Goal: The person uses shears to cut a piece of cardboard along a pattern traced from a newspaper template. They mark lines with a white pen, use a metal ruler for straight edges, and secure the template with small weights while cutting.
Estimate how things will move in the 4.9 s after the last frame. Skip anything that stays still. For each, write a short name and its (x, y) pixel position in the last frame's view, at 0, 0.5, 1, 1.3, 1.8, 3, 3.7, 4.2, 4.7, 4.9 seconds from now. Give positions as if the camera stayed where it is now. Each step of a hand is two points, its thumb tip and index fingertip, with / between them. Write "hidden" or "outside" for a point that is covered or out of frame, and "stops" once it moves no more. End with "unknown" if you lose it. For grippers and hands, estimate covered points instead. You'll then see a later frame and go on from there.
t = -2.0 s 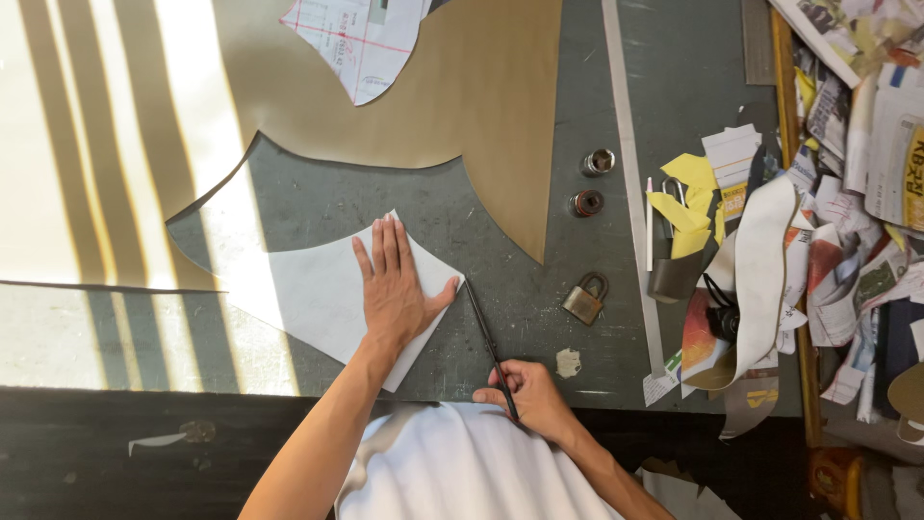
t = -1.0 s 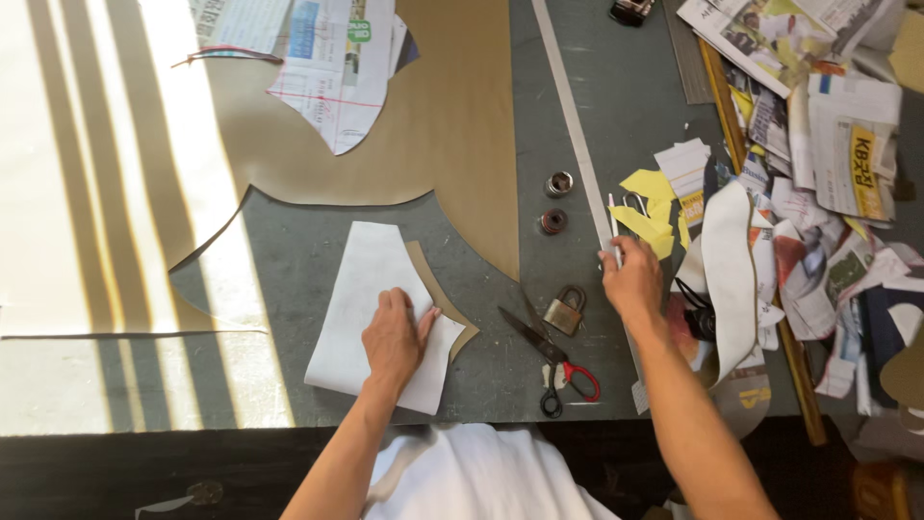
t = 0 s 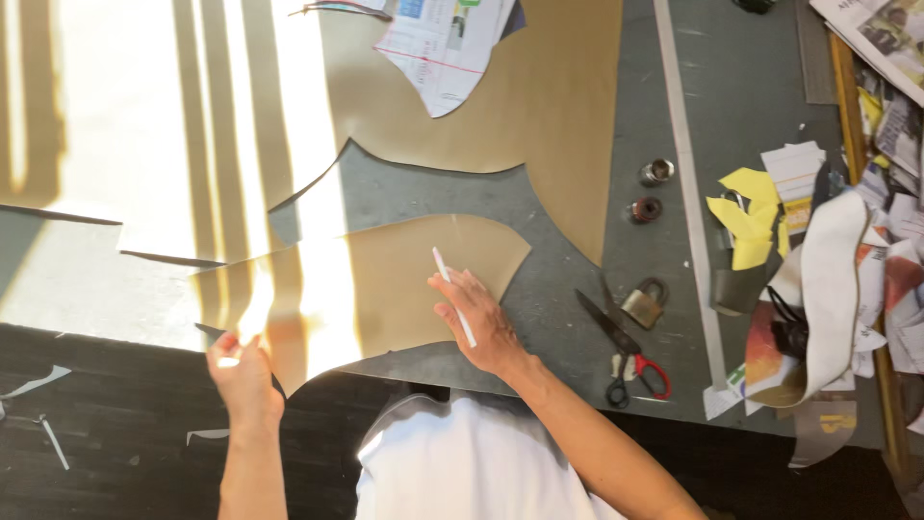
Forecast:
tan cut-out piece with white backing: (368, 289) (373, 268) (379, 252) (379, 252) (379, 252) (379, 252) (379, 252) (379, 252) (382, 259) (359, 259)
white marking pen: (455, 298) (497, 290) (406, 324) (429, 315) (439, 310) (371, 295) (413, 271) (491, 259) (543, 276) (480, 272)
left hand: (256, 327)/(237, 323) (300, 321)/(253, 270) (406, 333)/(416, 276) (404, 332)/(414, 272) (401, 331)/(413, 267) (366, 335)/(344, 262) (363, 332)/(346, 258) (292, 271)/(249, 237) (279, 267)/(259, 255) (304, 256)/(303, 255)
right hand: (446, 304)/(443, 279) (509, 293)/(508, 260) (409, 314)/(405, 300) (429, 311)/(422, 298) (437, 300)/(437, 290) (383, 292)/(374, 273) (420, 266)/(420, 256) (488, 255)/(498, 237) (530, 261)/(562, 252) (473, 259)/(478, 253)

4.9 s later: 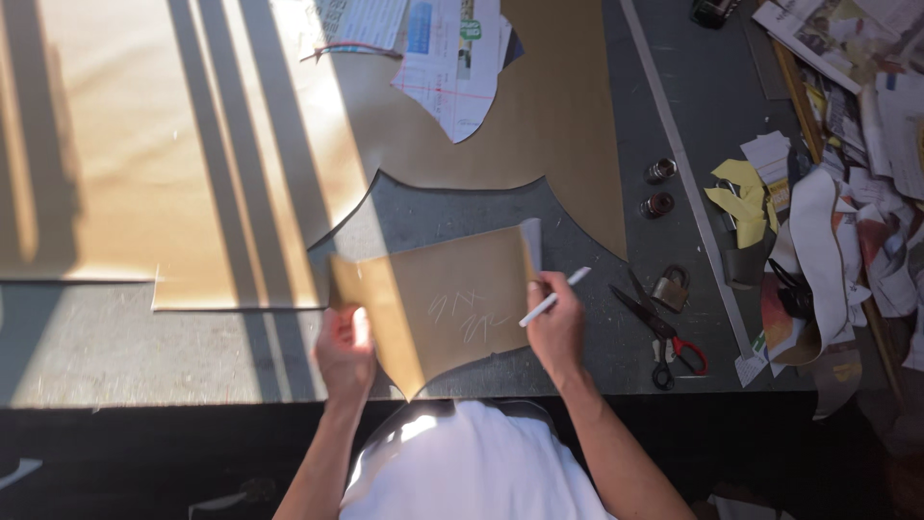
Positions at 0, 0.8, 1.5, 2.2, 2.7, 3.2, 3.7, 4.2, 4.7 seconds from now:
tan cut-out piece with white backing: (440, 303) outside hidden hidden hidden hidden hidden hidden hidden
white marking pen: (554, 296) (568, 276) (580, 258) (532, 104) (409, 126) (347, 216) (433, 188) (532, 128) (641, 199)
long newspaper template with brown panel: (450, 58) (450, 58) (450, 58) (465, 13) (323, 35) (197, 118) (169, 182) (214, 184) (203, 179)
newspaper template with bold Korean headline: (361, 26) (361, 26) (361, 26) (361, 26) (308, 39) (251, 95) (308, 119) (419, 67) (546, 96)
left hand: (364, 313)/(359, 312) (590, 420)/(609, 408) (433, 393)/(449, 375) (166, 304)/(171, 278) (328, 187)/(265, 106) (113, 195)/(96, 172) (50, 197)/(64, 189) (91, 188)/(97, 186) (133, 206)/(46, 163)
right hand: (531, 286)/(530, 281) outside (555, 245)/(564, 233) (489, 110)/(528, 99) (376, 122)/(389, 86) (314, 212)/(327, 180) (417, 161)/(412, 177) (511, 123)/(517, 118) (622, 196)/(634, 197)

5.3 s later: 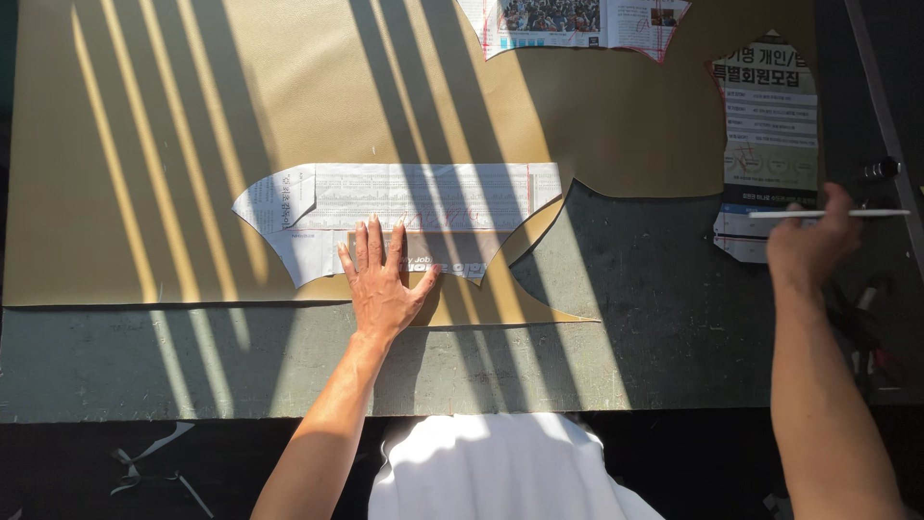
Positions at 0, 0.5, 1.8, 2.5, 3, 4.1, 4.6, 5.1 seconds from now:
white marking pen: (829, 214) (515, 264) (519, 233) (478, 292) stops
left hand: (437, 271)/(397, 223) (438, 268)/(396, 221) (435, 262)/(391, 218) (410, 255)/(376, 219) (289, 241)/(280, 200) (311, 251)/(303, 219) (309, 245)/(295, 213) (314, 251)/(303, 219)
right hand: (789, 218)/(823, 194) (493, 266)/(499, 231) (513, 233)/(502, 206) (469, 287)/(456, 268) (471, 285)/(458, 267) (480, 284)/(467, 265) (468, 284)/(456, 265) (475, 287)/(464, 265)

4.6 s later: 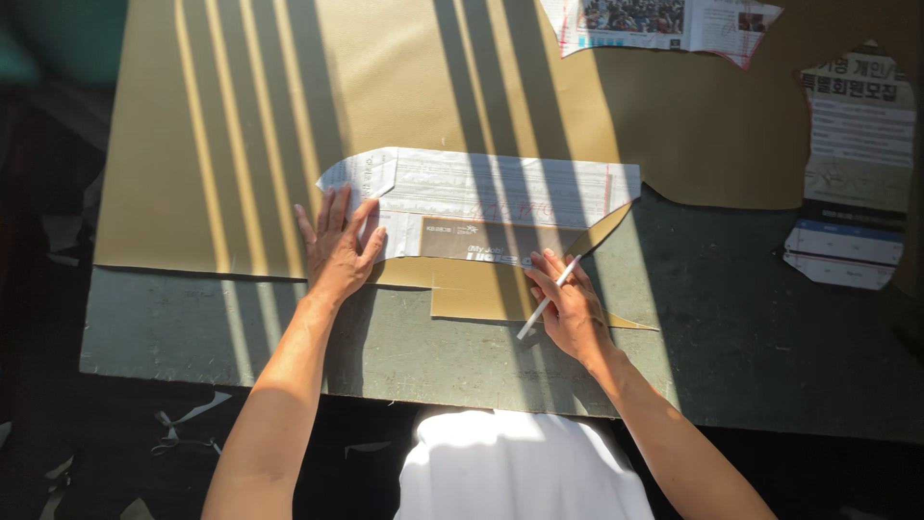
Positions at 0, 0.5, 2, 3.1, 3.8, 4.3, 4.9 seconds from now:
white marking pen: (549, 296) (555, 299) (615, 240) (632, 247) outside outside (643, 202)
brass padlock: outside outside outside outside outside outside (560, 200)
left hand: (384, 233)/(373, 201) (388, 240)/(380, 208) (365, 242)/(371, 215) (531, 251)/(519, 215) (538, 255)/(527, 213) (536, 252)/(523, 207) (541, 259)/(506, 201)
right hand: (539, 291)/(530, 270) (545, 294)/(538, 271) (602, 237)/(593, 218) (621, 238)/(621, 218) outside (920, 270)/outside (630, 215)/(634, 179)

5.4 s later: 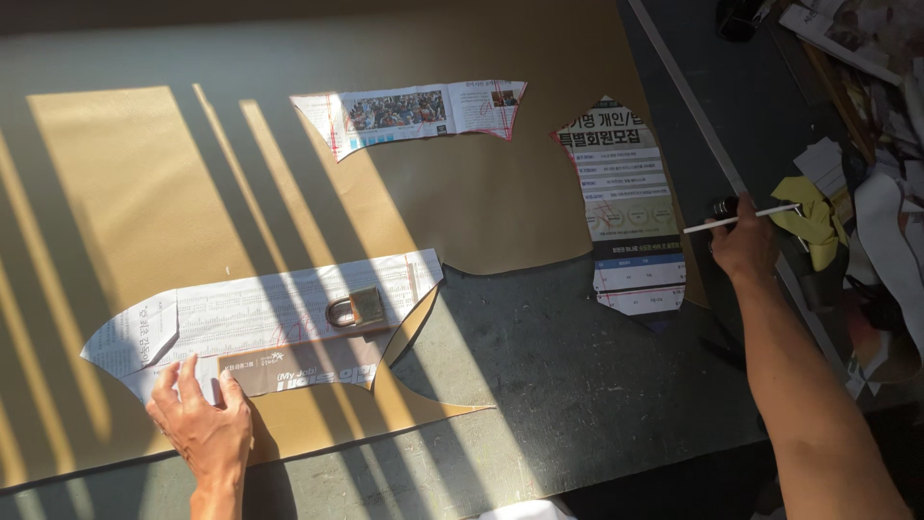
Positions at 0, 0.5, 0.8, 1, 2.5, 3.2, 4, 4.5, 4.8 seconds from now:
white marking pen: (741, 218) (487, 242) (294, 259) (154, 318) (437, 223) (437, 224) (450, 273) (449, 280) (457, 281)
shiny chrome socket: (725, 208) (467, 243) (269, 269) (138, 326) (148, 314) stops
dark rusty socket: (535, 257) (368, 277) (274, 287) hidden (250, 317) stops
left hand: (232, 374)/(198, 356) (205, 385)/(173, 361) (206, 385)/(169, 356) (211, 389)/(179, 359) (398, 278)/(379, 241) stops

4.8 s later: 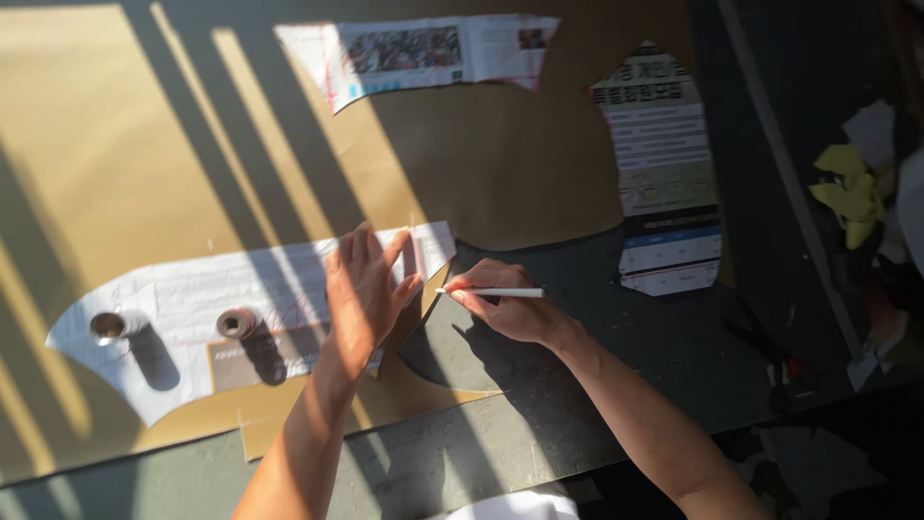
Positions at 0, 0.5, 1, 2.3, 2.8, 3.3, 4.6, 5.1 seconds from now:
white marking pen: (491, 292) (830, 281) (817, 281) (752, 326) (543, 215) (514, 191) (510, 202) (511, 204)
long metal ruler: (772, 144) (772, 144) (768, 135) (693, 108) (335, 218) (298, 213) (259, 202) (267, 194)
left hand: (422, 281)/(405, 232) (421, 277)/(413, 233) (407, 280)/(390, 235) (388, 276)/(373, 247) (241, 265)/(209, 228) (132, 261)/(108, 235) (156, 271)/(129, 236) (149, 263)/(121, 227)
right hand: (468, 289)/(463, 280) (801, 268)/(825, 262) (799, 276)/(815, 260) (714, 304)/(729, 296) (507, 227)/(517, 202) (482, 197)/(486, 176) stops

